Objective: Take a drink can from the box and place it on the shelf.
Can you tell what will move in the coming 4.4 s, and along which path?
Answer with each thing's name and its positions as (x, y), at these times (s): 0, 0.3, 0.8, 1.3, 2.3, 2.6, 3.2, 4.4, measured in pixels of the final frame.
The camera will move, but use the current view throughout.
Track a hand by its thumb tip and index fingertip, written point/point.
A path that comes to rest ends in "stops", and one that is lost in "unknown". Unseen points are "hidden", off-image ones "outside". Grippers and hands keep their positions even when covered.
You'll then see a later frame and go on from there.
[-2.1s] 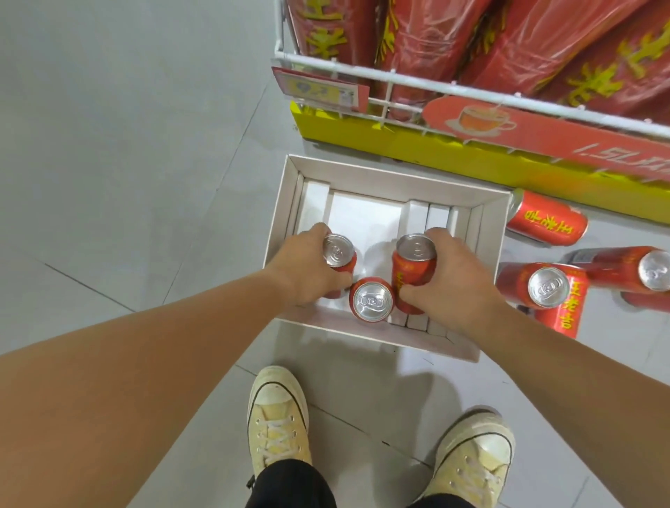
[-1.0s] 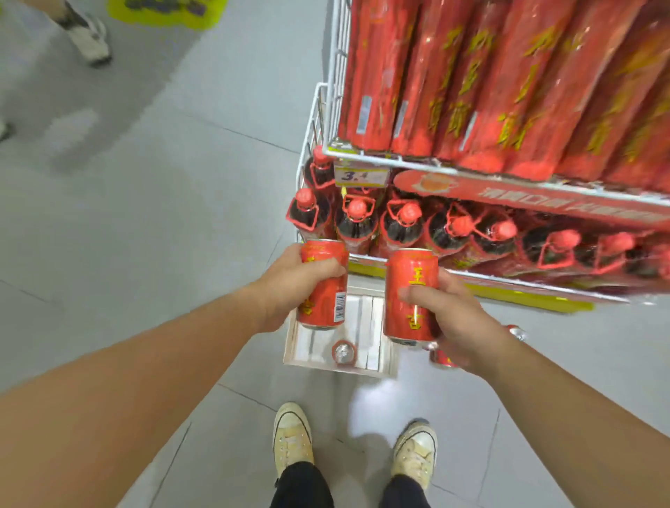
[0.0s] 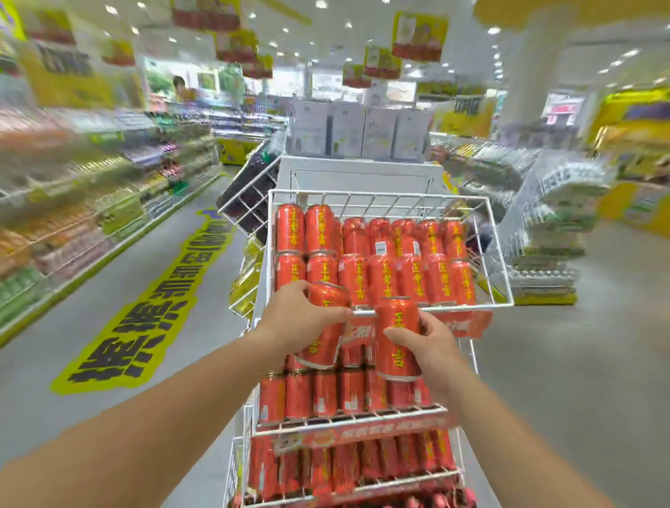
red drink can: (322, 326) (348, 246) (352, 223) (353, 232) stops
red drink can: (398, 338) (409, 259) (387, 226) (382, 231) stops
left hand: (352, 313)/(330, 303) (375, 228)/(346, 231) (373, 208)/(355, 212) (371, 210)/(338, 217) (364, 227)/(339, 204) (365, 247)/(347, 218) (318, 356)/(298, 321) outside
right hand: (383, 334)/(388, 318) (399, 253)/(400, 247) (379, 221)/(385, 212) (375, 225)/(383, 221) (378, 233)/(387, 217) (381, 248)/(393, 219) (355, 359)/(374, 313) outside

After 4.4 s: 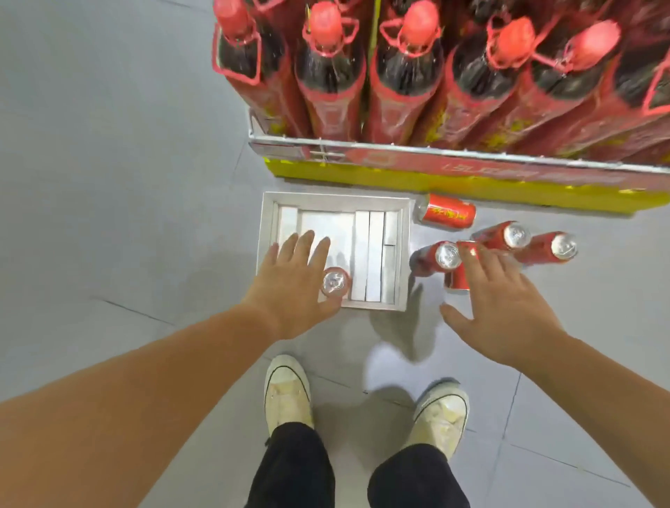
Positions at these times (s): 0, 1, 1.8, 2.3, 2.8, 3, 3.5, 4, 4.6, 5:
red drink can: (335, 283) (348, 252) (433, 121) hidden hidden hidden hidden hidden hidden hidden
red drink can: (434, 259) (439, 240) (656, 188) hidden hidden hidden hidden hidden hidden hidden
left hand: (339, 292)/(324, 234) (361, 253)/(350, 243) (484, 89)/(462, 98) unknown
right hand: (441, 302)/(464, 245) (432, 251)/(446, 225) outside unknown

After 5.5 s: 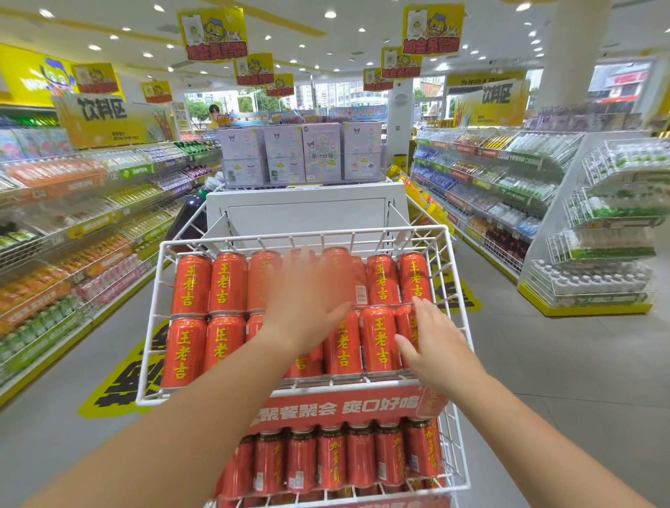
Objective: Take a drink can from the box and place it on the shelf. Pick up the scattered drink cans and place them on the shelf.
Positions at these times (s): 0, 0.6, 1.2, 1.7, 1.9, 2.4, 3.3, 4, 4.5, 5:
red drink can: outside outside outside outside outside outside outside outside (232, 441) (264, 291)
red drink can: outside outside outside outside outside outside outside outside outside (381, 315)
left hand: (349, 298)/(322, 253) (267, 453)/(252, 378) outside outside outside outside outside outside (242, 488)/(222, 458) (277, 311)/(246, 290)
right hand: (397, 332)/(417, 295) (341, 464)/(367, 399) outside outside outside outside outside outside outside/(355, 471) (368, 317)/(377, 304)

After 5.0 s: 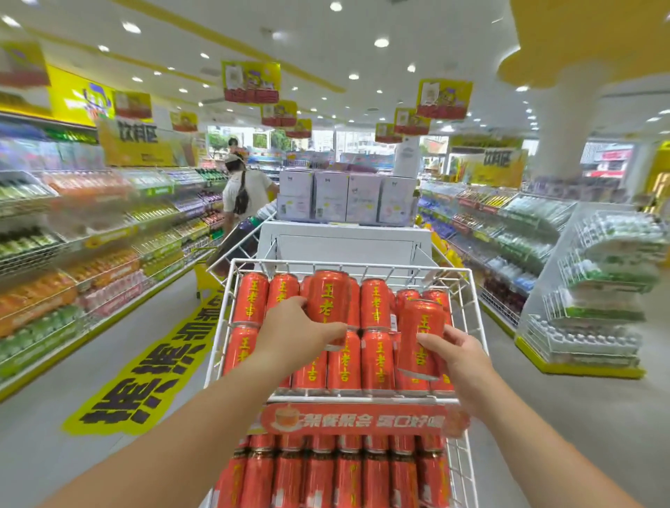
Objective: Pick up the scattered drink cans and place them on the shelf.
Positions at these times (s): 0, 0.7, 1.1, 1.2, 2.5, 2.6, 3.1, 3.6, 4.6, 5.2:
red drink can: (329, 308) (408, 294) (412, 300) (413, 302) (404, 307) stops
red drink can: (421, 338) (437, 302) (439, 306) (439, 307) (433, 307) stops
left hand: (347, 323)/(314, 305) (425, 306)/(404, 304) (427, 306)/(395, 290) (429, 306)/(397, 292) (415, 319)/(385, 285) (412, 323)/(381, 287) (379, 388)/(346, 334) outside outside outside
right hand: (414, 338)/(417, 329) (433, 293)/(441, 288) (436, 301)/(444, 293) (438, 302)/(447, 294) (428, 312)/(442, 294) (425, 322)/(441, 294) (415, 407)/(430, 356) outside outside outside

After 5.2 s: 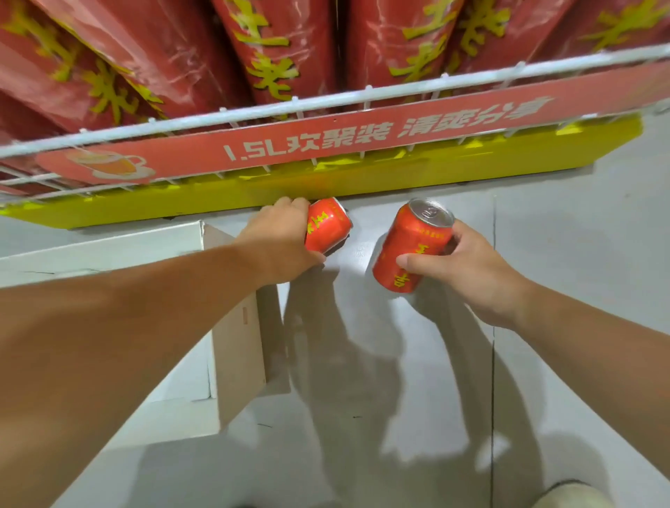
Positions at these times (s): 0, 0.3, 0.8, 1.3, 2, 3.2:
red drink can: (322, 225) (333, 254) hidden hidden hidden hidden
red drink can: (412, 246) (478, 255) hidden hidden hidden hidden
left hand: (328, 259)/(311, 211) (364, 282)/(321, 234) unknown
right hand: (397, 266)/(406, 232) (464, 262)/(464, 245) unknown

